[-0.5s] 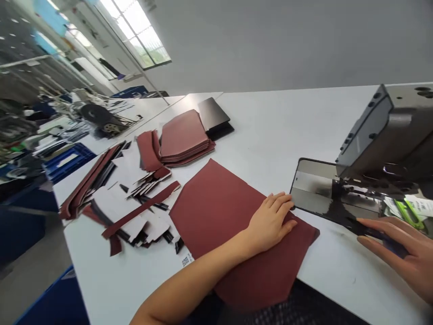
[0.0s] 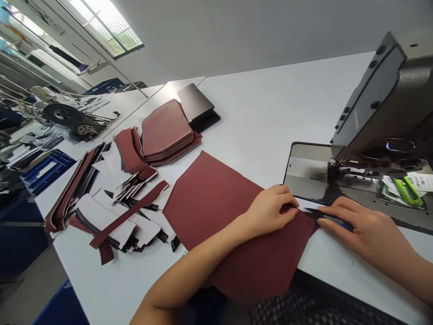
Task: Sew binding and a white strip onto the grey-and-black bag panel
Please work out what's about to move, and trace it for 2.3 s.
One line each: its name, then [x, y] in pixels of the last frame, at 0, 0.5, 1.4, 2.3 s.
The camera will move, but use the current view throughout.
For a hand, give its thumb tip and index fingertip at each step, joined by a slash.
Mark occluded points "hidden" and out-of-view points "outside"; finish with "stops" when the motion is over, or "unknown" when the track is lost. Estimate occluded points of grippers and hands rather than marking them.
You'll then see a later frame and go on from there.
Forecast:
dark thread snips: [328, 218] [318, 215] [334, 225] [334, 224]
left hand: [295, 209]/[298, 209] [297, 205]/[295, 209] [306, 214]/[301, 218] [305, 221]/[304, 206]
right hand: [324, 222]/[319, 211] [314, 216]/[312, 206] [328, 227]/[325, 216] [332, 226]/[330, 216]

